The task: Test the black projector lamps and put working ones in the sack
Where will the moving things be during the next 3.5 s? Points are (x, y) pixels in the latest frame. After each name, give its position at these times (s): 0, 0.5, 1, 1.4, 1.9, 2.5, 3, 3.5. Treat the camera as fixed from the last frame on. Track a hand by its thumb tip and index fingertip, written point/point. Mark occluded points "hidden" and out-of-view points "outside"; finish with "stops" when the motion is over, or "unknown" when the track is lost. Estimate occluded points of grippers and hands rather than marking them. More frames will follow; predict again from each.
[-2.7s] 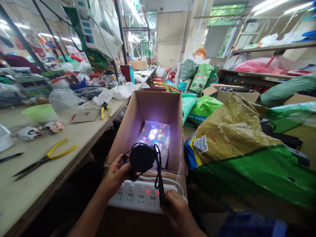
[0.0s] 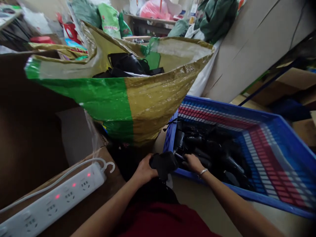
small mallet with yellow tip and black handle: (188, 161) (201, 170) (202, 169) (202, 168) (197, 169) (192, 168) (190, 161) (196, 164)
left hand: (162, 173)/(157, 161) (164, 174)/(159, 161) (161, 176)/(157, 162) (159, 167)/(155, 159) (151, 157)/(165, 176) (157, 165)/(158, 166) (154, 173)/(151, 155) (156, 168)/(149, 153)
right hand: (182, 160)/(184, 160) (196, 168)/(192, 167) unknown

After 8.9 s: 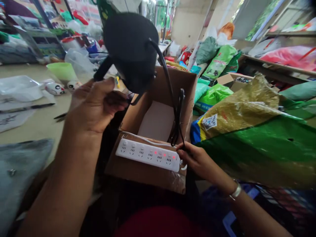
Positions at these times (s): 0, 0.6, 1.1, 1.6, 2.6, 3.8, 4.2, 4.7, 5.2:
black projector lamp: (132, 51) (153, 99) (156, 110) (150, 116) (152, 118) (202, 167) (202, 175) (206, 172) (205, 168)
left hand: (117, 82)/(118, 86) (139, 112)/(131, 113) (143, 121)/(137, 121) (147, 123)/(143, 121) (147, 123)/(143, 122) (192, 183)/(196, 155) (195, 198)/(205, 163) (221, 195)/(194, 144) (220, 194)/(191, 144)
right hand: (177, 152)/(175, 154) (173, 160)/(169, 155) (169, 161)/(165, 162) (169, 162)/(166, 167) (171, 163)/(166, 164) (205, 188)/(203, 162) (201, 194)/(200, 165) (223, 190)/(195, 197) unknown

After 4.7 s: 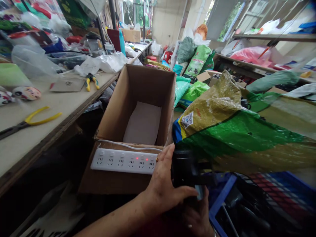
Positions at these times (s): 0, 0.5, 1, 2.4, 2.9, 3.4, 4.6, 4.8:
black projector lamp: (186, 172) (182, 170) (188, 179) hidden hidden hidden hidden hidden
black projector lamp: hidden hidden hidden hidden hidden outside (203, 84) (197, 80)
left hand: (197, 196)/(172, 145) (195, 196)/(170, 145) (176, 195)/(171, 155) unknown

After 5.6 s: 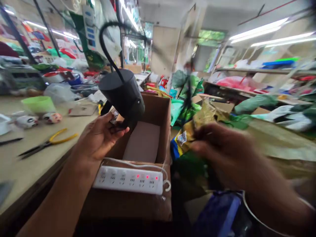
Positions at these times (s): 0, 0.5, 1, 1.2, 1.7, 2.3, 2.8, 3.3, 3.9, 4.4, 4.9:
black projector lamp: (123, 93) (115, 120) (126, 131) (129, 132) (128, 129) (129, 131) (130, 124) (138, 116) (150, 110) (150, 109) (148, 117)
left hand: (114, 114)/(116, 115) (105, 138)/(104, 137) (113, 145)/(109, 144) (117, 145)/(113, 144) (124, 139)/(121, 137) (123, 137)/(119, 134) (123, 133)/(120, 131) (124, 125)/(120, 124) (130, 117)/(128, 115) (131, 117)/(129, 115) (131, 125)/(128, 123)

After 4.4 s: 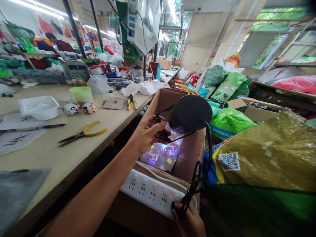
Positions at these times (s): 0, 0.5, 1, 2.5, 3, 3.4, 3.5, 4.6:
black projector lamp: (191, 114) (186, 125) (194, 190) hidden hidden hidden hidden hidden
left hand: (169, 124)/(163, 120) (166, 133)/(160, 129) (173, 197)/(179, 189) unknown
right hand: (176, 210)/(173, 206) (184, 207)/(183, 205) (203, 227)/(209, 189) unknown

